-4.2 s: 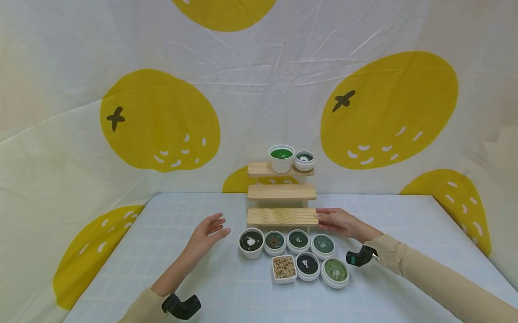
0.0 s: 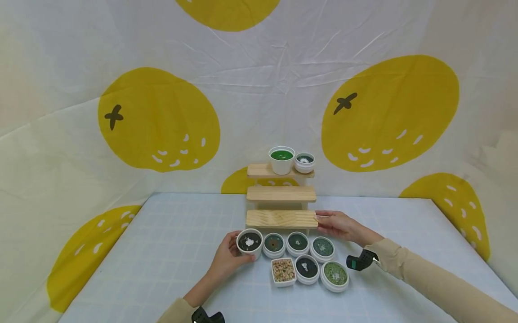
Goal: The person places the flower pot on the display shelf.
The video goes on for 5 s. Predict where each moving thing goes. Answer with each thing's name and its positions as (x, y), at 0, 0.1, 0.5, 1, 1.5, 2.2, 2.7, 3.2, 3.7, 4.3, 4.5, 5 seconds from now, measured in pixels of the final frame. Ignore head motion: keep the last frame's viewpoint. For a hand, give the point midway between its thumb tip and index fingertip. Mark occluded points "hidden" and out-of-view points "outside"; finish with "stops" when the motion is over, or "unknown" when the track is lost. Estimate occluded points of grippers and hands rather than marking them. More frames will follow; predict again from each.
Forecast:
tall white pot with black filling: (249, 244) (250, 244) (249, 245) (247, 243) (246, 243) (243, 226) (249, 213) (255, 200) (258, 184) (252, 171) (250, 169) (252, 161)
left hand: (247, 248) (247, 248) (247, 247) (245, 246) (244, 246) (240, 229) (246, 215) (253, 202) (255, 187) (248, 173) (247, 169) (249, 162)

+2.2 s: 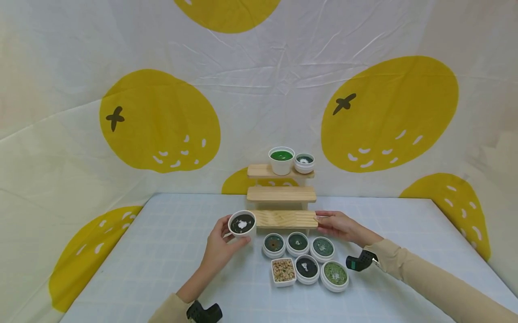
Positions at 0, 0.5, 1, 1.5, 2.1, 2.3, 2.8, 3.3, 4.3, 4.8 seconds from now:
tall white pot with black filling: (243, 226) (249, 213) (255, 200) (257, 185) (251, 172) (250, 169) (252, 162) (254, 159) stops
left hand: (240, 229) (246, 215) (252, 202) (255, 187) (248, 173) (247, 170) (249, 162) stops

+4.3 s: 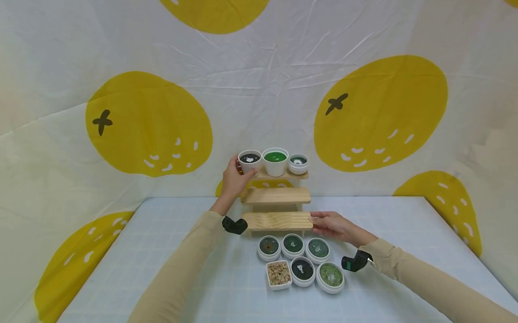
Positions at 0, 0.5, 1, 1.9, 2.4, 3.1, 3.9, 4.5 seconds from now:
left hand: (247, 162) (246, 163) (242, 171) (239, 207) (249, 232) (259, 257) (272, 273) (276, 278)

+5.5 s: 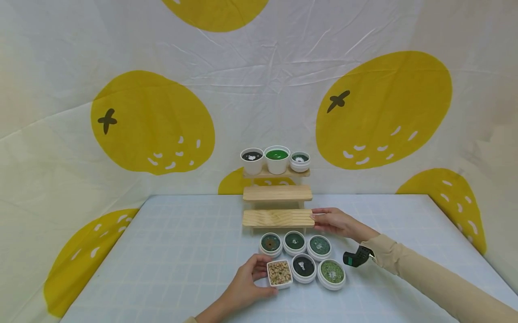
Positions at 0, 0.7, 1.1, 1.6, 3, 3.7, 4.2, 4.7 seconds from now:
square white pot with pebbles: (279, 275) (279, 274) (278, 274) (275, 266) (293, 214) (294, 196) (296, 191) (298, 188)
left hand: (274, 279) (275, 279) (273, 280) (271, 270) (287, 216) (288, 198) (290, 192) (292, 187)

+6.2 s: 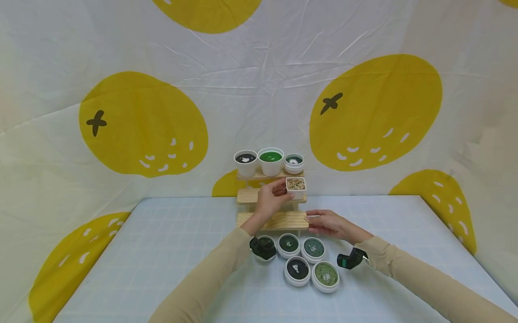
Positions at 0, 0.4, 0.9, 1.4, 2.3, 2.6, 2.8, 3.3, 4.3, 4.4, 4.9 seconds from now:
left hand: (290, 187) (291, 188) (291, 188) (287, 193) (266, 222) (260, 234) (259, 242) (258, 253) (264, 251) stops

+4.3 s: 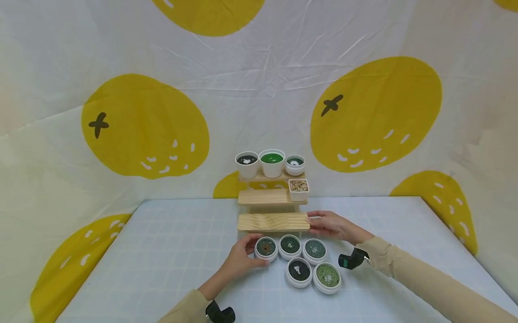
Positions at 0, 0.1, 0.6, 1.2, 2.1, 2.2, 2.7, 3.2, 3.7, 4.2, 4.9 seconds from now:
round white pot with brown-spotted green filling: (266, 249) (266, 249) (266, 249) (266, 250) (268, 250) (268, 250) (269, 234) (270, 217) (271, 208) (274, 199) (273, 193)
left hand: (266, 252) (266, 251) (267, 252) (266, 254) (269, 253) (270, 251) (270, 236) (271, 219) (272, 208) (274, 200) (274, 193)

